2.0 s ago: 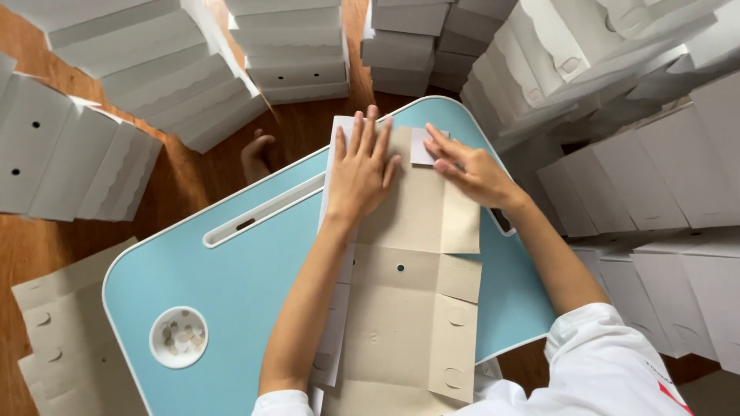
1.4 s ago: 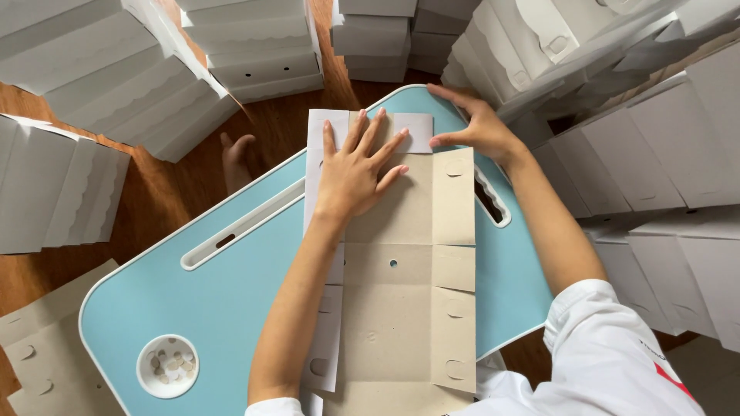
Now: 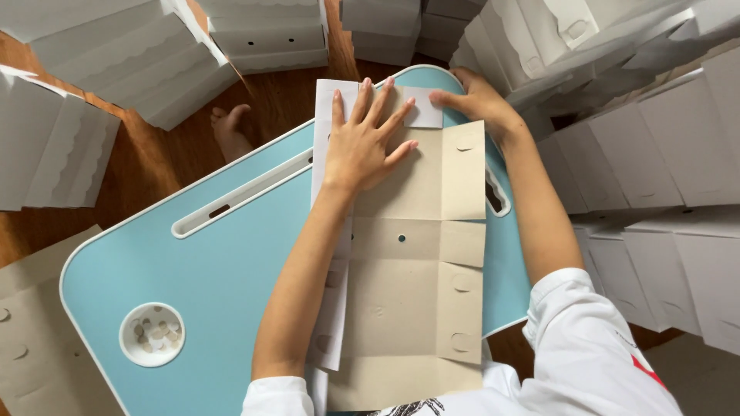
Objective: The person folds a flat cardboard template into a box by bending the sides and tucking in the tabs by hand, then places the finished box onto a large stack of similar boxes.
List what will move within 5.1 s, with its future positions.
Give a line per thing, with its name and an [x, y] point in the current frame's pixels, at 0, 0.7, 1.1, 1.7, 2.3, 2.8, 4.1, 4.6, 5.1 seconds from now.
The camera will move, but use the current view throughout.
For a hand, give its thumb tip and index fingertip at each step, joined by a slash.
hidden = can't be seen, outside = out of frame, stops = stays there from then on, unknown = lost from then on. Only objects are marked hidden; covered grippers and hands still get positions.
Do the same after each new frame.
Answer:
white and tan cardboard box template: [390, 238] [374, 241] [368, 246] [373, 246] [376, 242] [374, 243] [372, 242] [353, 242] [350, 243]
left hand: [416, 144]/[414, 98] [386, 131]/[382, 104] [391, 155]/[370, 103] [395, 141]/[367, 92] [386, 135]/[372, 95] [387, 135]/[372, 95] [379, 134]/[363, 94] [354, 134]/[343, 97] [355, 134]/[354, 107]
right hand: [428, 94]/[433, 80] [443, 170]/[436, 147] [411, 221]/[392, 185] [395, 174]/[422, 100] [391, 136]/[413, 69] [416, 216]/[412, 135] [408, 133]/[416, 89] [423, 223]/[390, 160] [401, 253]/[386, 156]

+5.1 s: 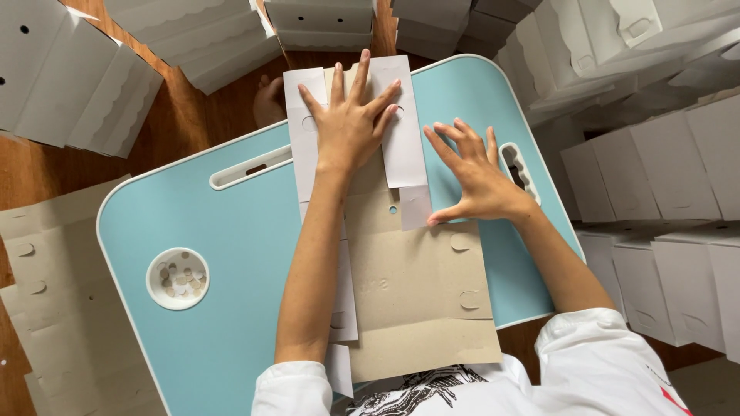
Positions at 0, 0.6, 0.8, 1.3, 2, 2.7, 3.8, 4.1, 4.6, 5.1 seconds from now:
white and tan cardboard box template: [377, 213] [368, 215] [367, 214] [371, 213] [374, 212] [376, 216] [377, 218] [366, 221] [358, 232] [357, 226]
left hand: [397, 107]/[399, 82] [403, 195]/[398, 92] [402, 200]/[397, 91] [406, 198]/[395, 87] [410, 196]/[391, 87] [406, 195]/[391, 89] [413, 200]/[392, 87] [397, 193]/[378, 91] [296, 84]/[263, 47] [325, 76]/[287, 68]
right hand: [426, 228]/[425, 131] [425, 227]/[406, 120] [427, 221]/[405, 122] [424, 182]/[399, 102] [405, 107]/[396, 23] [429, 196]/[421, 99] [430, 229]/[416, 123] [402, 187]/[371, 130] [391, 184]/[349, 143] [381, 183]/[344, 144]

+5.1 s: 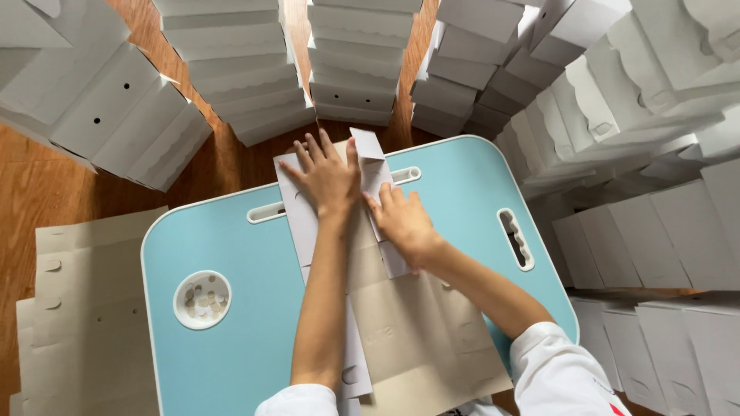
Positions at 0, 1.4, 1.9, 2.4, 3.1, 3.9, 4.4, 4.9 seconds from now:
white and tan cardboard box template: [365, 268] [360, 276] [350, 298] [363, 294] [349, 316] [336, 300] [338, 293] [338, 280]
left hand: [353, 140]/[322, 131] [394, 181]/[369, 144] [372, 201]/[344, 168] [360, 193]/[362, 179] [380, 282]/[393, 257] [389, 250]/[391, 220] [391, 246]/[391, 214] [409, 251]/[393, 207]
right hand: [391, 231]/[363, 195] [425, 377]/[398, 337] [416, 385]/[412, 348] [433, 337]/[424, 326] [419, 323]/[406, 286] [412, 336]/[410, 290] [441, 371]/[434, 329] [455, 379]/[461, 345]

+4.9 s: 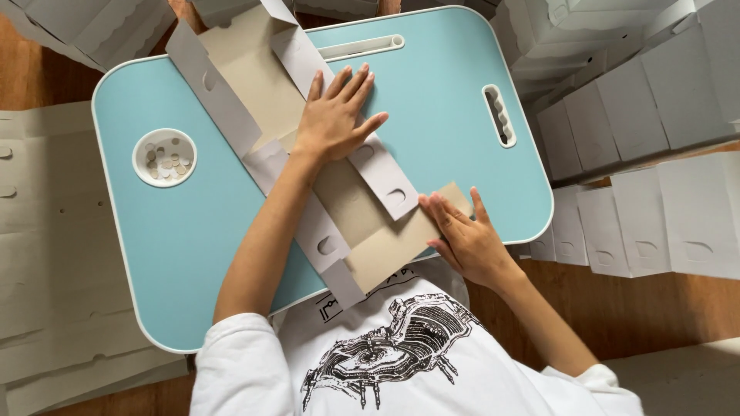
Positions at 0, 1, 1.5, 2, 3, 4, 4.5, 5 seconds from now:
white and tan cardboard box template: [310, 141] [306, 128] [304, 129] [305, 124] [305, 127] [302, 144] [328, 134] [354, 141]
left hand: [386, 117]/[371, 75] [388, 101]/[367, 59] [388, 103]/[367, 60] [383, 90]/[368, 53] [388, 99]/[374, 62] [332, 319]/[326, 264] [305, 314]/[300, 247] [295, 246]/[287, 242]
right hand: [428, 241]/[434, 199] [411, 232]/[437, 176] [412, 192]/[455, 135] [424, 208]/[476, 161] [387, 188]/[400, 135] [412, 291]/[391, 280] [385, 284]/[389, 232] [428, 219]/[435, 218]

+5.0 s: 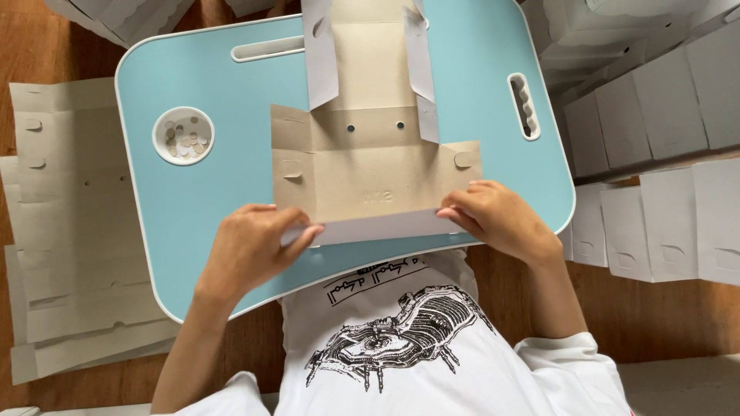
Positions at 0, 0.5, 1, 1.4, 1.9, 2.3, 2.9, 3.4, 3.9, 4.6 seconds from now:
left hand: [310, 232]/[302, 227] [371, 224]/[371, 182] [353, 237]/[345, 192] [358, 245]/[358, 195] [333, 145]/[339, 122] [290, 139]/[315, 116] [248, 171]/[291, 134] [293, 211]/[318, 175] [299, 140]/[282, 149] [362, 156]/[351, 112]
right hand: [446, 211]/[453, 210] [407, 209]/[393, 174] [410, 204]/[403, 168] [420, 213]/[415, 182] [431, 145]/[429, 121] [470, 137]/[457, 120] [470, 119]/[426, 102] [499, 179]/[434, 134] [456, 112]/[458, 120] [391, 152]/[382, 113]

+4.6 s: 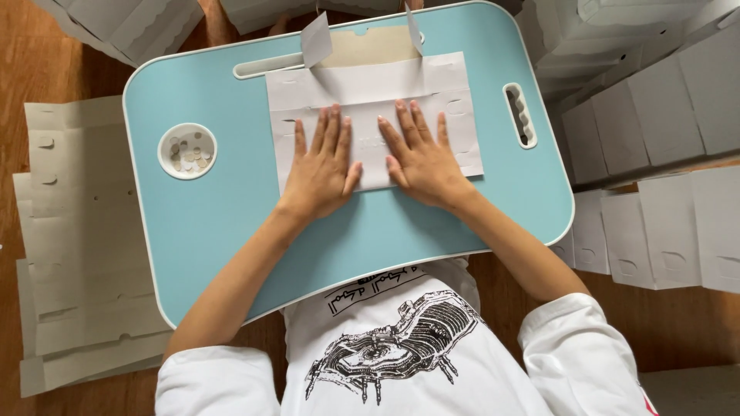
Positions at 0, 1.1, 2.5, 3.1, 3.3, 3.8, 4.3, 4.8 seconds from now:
white and tan cardboard box template: [372, 133] [369, 126] [379, 204] [387, 208] [385, 207] [379, 175] [369, 142] [374, 135]
left hand: [360, 164]/[348, 121] [241, 122]/[267, 93] [234, 117]/[313, 117] [351, 112]/[328, 23] [304, 121]/[325, 55] [247, 76]/[293, 67] [322, 119]/[298, 77] [298, 49]/[308, 86]
right hand: [388, 160]/[379, 121] [487, 103]/[517, 56] [368, 145]/[372, 21] [438, 67]/[416, 56] [477, 89]/[426, 53] [507, 45]/[468, 42] [429, 121]/[428, 51] [450, 68]/[470, 81]

